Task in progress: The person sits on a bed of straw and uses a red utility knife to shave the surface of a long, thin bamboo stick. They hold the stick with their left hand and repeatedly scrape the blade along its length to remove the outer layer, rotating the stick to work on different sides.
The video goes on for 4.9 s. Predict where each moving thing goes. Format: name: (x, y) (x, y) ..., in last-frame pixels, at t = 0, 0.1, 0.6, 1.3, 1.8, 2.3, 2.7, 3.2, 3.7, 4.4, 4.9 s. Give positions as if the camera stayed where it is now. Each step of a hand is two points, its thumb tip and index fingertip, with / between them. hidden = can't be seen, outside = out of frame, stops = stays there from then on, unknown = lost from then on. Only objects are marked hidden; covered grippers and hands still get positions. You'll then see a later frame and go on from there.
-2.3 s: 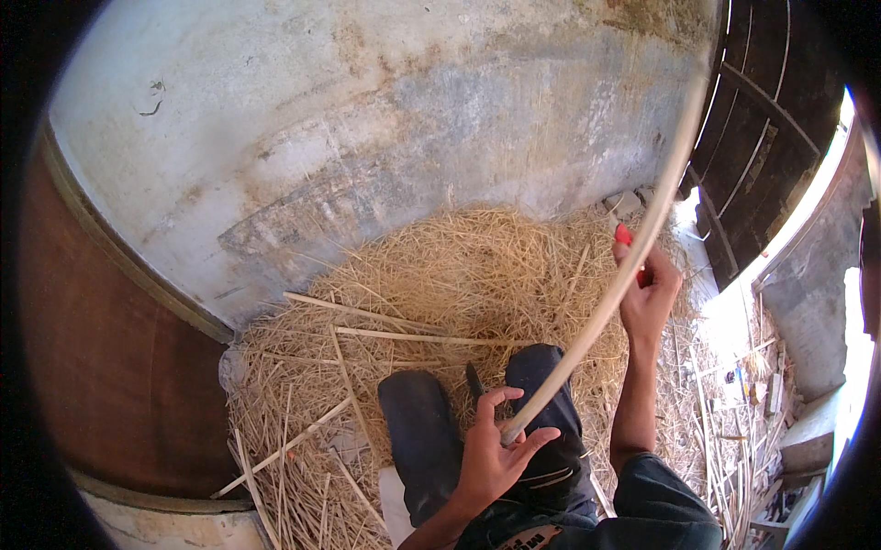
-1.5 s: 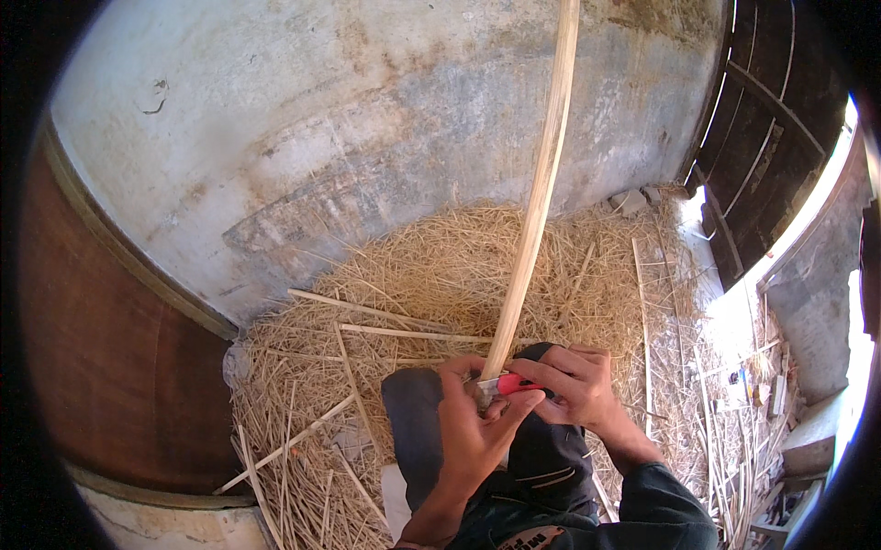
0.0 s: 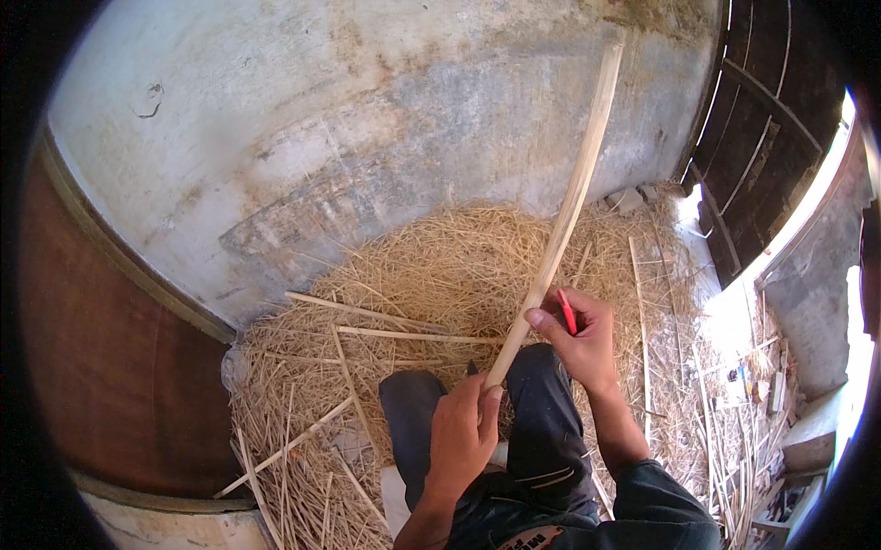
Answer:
long thin bamboo stick: (560, 236) (561, 233) (538, 205) (552, 225) (544, 241) (534, 247) (589, 301) (564, 280) (562, 251) (551, 247) (578, 322)
red utility knife: (567, 312) (566, 313) (540, 351) (544, 337) (558, 294) (552, 289) (628, 201) (596, 275) (570, 315) (618, 271) (640, 248)
left hand: (501, 387)/(497, 385) (500, 382)/(500, 377) (498, 378)/(506, 375) (505, 377)/(496, 377) (494, 393)/(490, 397) (484, 399)/(482, 406) (489, 437)/(485, 444) (493, 418)/(488, 418) (505, 389)/(511, 394) (502, 392)/(499, 402) (512, 446)/(514, 450)
right hand: (528, 318)/(532, 307) (528, 319)/(532, 307) (523, 366)/(525, 335) (532, 349)/(537, 320) (544, 306)/(550, 278) (539, 299)/(545, 275) (622, 202)/(624, 199) (561, 280)/(555, 273) (560, 326)/(556, 300) unknown

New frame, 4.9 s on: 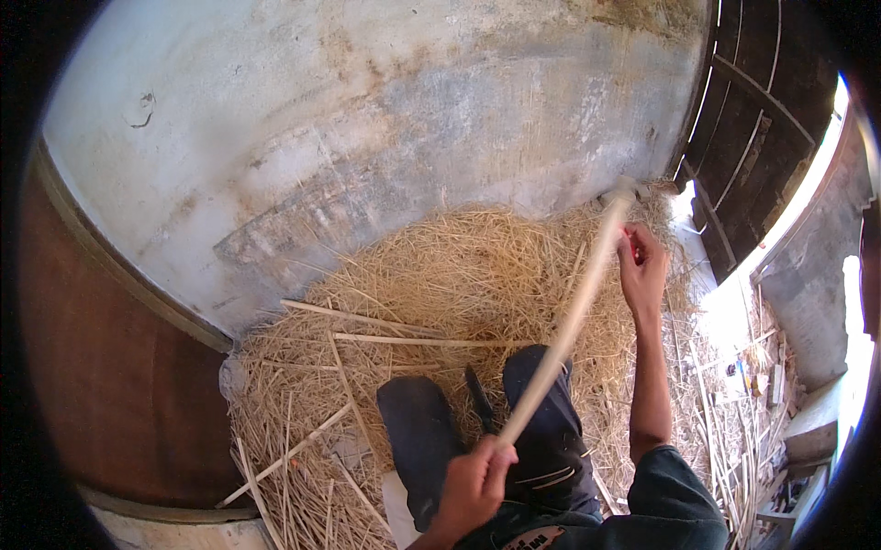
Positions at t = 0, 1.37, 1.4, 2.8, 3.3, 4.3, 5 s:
long thin bamboo stick: (573, 323) (536, 271) (536, 271) (526, 325) (542, 314) (526, 282) (517, 269)
red utility knife: (633, 247) (527, 366) (527, 365) (594, 255) (591, 281) (523, 363) (511, 371)
left hand: (510, 448)/(512, 452) (499, 389)/(499, 390) (498, 389)/(497, 391) (487, 426)/(489, 436) (485, 419)/(492, 439) (489, 389)/(487, 394) (489, 380)/(484, 378)
right hand: (615, 232)/(617, 236) (515, 378)/(520, 351) (515, 378)/(519, 350) (580, 254)/(586, 248) (565, 285)/(554, 280) (515, 376)/(518, 350) (505, 383)/(508, 357)

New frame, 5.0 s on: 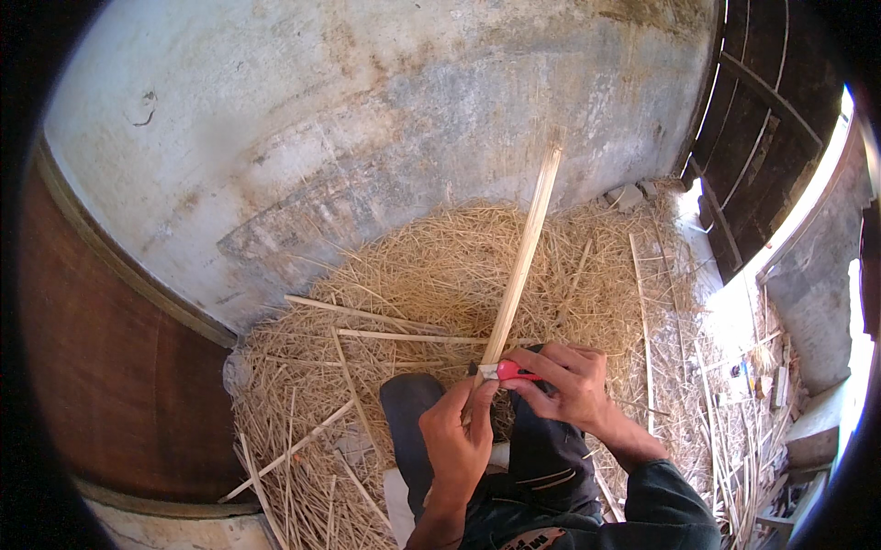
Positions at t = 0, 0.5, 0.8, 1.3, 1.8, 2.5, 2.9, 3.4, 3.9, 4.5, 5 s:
long thin bamboo stick: (522, 268) (526, 267) (527, 279) (529, 311) (521, 336) (541, 310) (532, 293) (531, 291) (536, 324) (528, 337) (531, 338)
red utility knife: (515, 371) (520, 364) (542, 326) (569, 277) (613, 247) (581, 299) (544, 351) (532, 358) (580, 294) (582, 293) (609, 286)
left hand: (493, 381)/(487, 378) (493, 385)/(489, 388) (491, 395)/(491, 400) (491, 410)/(492, 412) (482, 430)/(489, 440) (498, 392)/(504, 392) (497, 383)/(504, 388) (497, 384)/(501, 390) (494, 407)/(497, 413) (487, 417)/(494, 429) (492, 415)/(496, 420)
right hand: (509, 384)/(512, 357) (516, 371)/(522, 343) (531, 338)/(538, 311) (552, 289)/(560, 271) (615, 249)/(613, 249) (545, 307)/(539, 302) (530, 363)/(538, 335) (526, 370)/(530, 341) (556, 316)/(565, 296) (589, 291)/(562, 291) (566, 285)/(576, 274)

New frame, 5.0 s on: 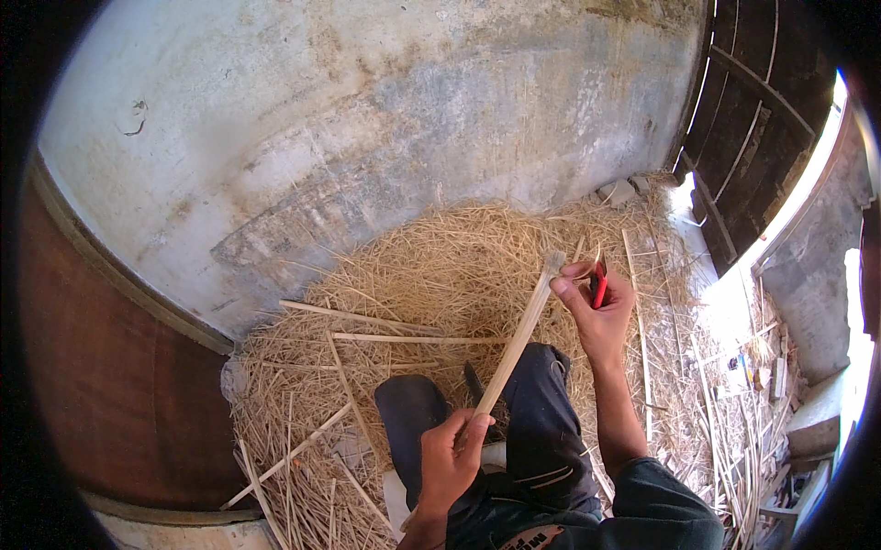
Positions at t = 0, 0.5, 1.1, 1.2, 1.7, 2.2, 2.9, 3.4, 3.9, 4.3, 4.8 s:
long thin bamboo stick: (522, 337) (527, 342) (474, 316) (483, 316) (549, 308) (525, 268) (536, 228) (576, 277) (491, 257) (517, 214) (542, 235)
red utility knife: (599, 283) (598, 274) (593, 293) (586, 302) (605, 272) (591, 276) (510, 374) (597, 276) (561, 322) (536, 357) (524, 354)
left hand: (485, 415)/(489, 420) (487, 420)/(496, 428) (452, 398)/(467, 382) (461, 393)/(469, 373) (474, 406)/(449, 365) (469, 406)/(465, 401) (485, 389)/(478, 399) (501, 419)/(497, 431) (444, 384)/(484, 431) (467, 383)/(491, 411) (486, 390)/(479, 411)
right hand: (555, 284)/(565, 272) (571, 276)/(567, 278) (577, 299)/(574, 287) (569, 306)/(554, 298) (571, 266)/(563, 272) (598, 274)/(574, 261) (501, 392)/(507, 357) (577, 272)/(583, 261) (551, 332)/(551, 312) (522, 372)/(527, 343) (519, 365)/(522, 337)

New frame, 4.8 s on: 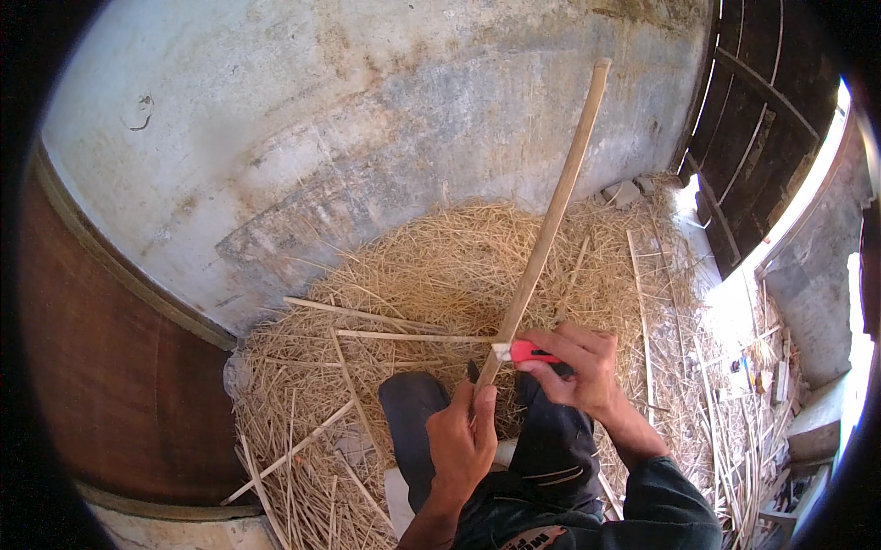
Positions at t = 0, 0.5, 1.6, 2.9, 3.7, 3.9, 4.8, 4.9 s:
long thin bamboo stick: (548, 234) (543, 254) (549, 303) (540, 248) (553, 311) (531, 300) (539, 254) (538, 248)
red utility knife: (529, 352) (556, 306) (570, 302) (523, 365) (621, 222) (589, 258) (535, 341) (530, 362)
left hand: (490, 387)/(483, 409) (487, 408)/(480, 430) (466, 425)/(478, 452) (499, 379)/(500, 375) (491, 421)/(490, 411) (478, 413)/(476, 401) (480, 402)/(478, 393) (488, 400)/(485, 390)
right hand: (523, 363)/(527, 335) (547, 311)/(552, 288) (545, 304)/(537, 280) (514, 379)/(519, 348) (617, 231)/(614, 224) (584, 265)/(572, 262) (530, 357)/(532, 330) (519, 373)/(523, 343)

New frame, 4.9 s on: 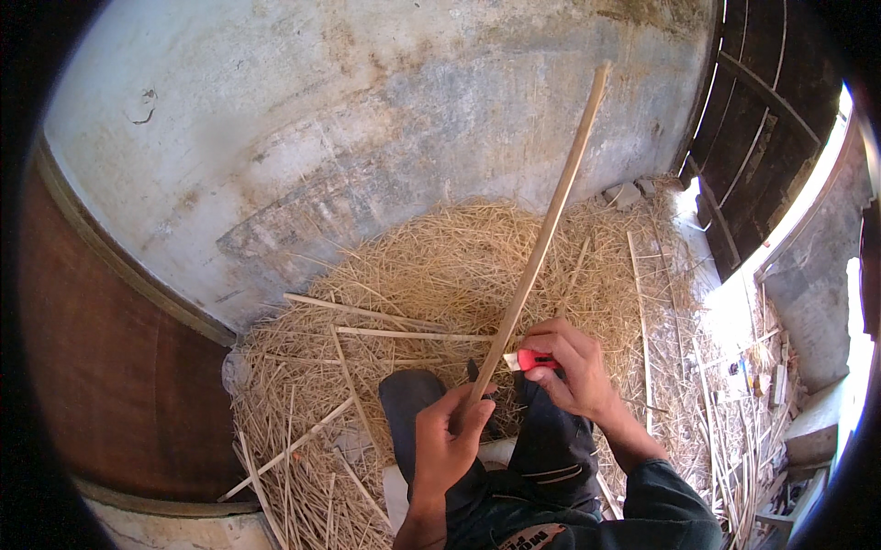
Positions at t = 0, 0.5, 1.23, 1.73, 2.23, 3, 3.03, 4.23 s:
long thin bamboo stick: (542, 247) (533, 227) (546, 267) (570, 255) (567, 252) (538, 233) (539, 233) (542, 243)
red utility knife: (533, 360) (513, 380) (558, 303) (559, 331) (546, 335) (523, 370) (521, 372) (526, 360)
left hand: (491, 398)/(488, 388) (505, 385)/(492, 375) (501, 403)/(496, 392) (497, 400)/(507, 403) (498, 377)/(503, 368) (520, 376)/(498, 355) (521, 375)/(498, 355) (497, 383)/(489, 374)
right hand: (522, 371)/(526, 342) (510, 393)/(508, 363) (547, 313)/(551, 292) (529, 337)/(528, 317) (516, 344)/(513, 324) (515, 380)/(515, 352) (514, 383)/(514, 354) (514, 372)/(519, 342)

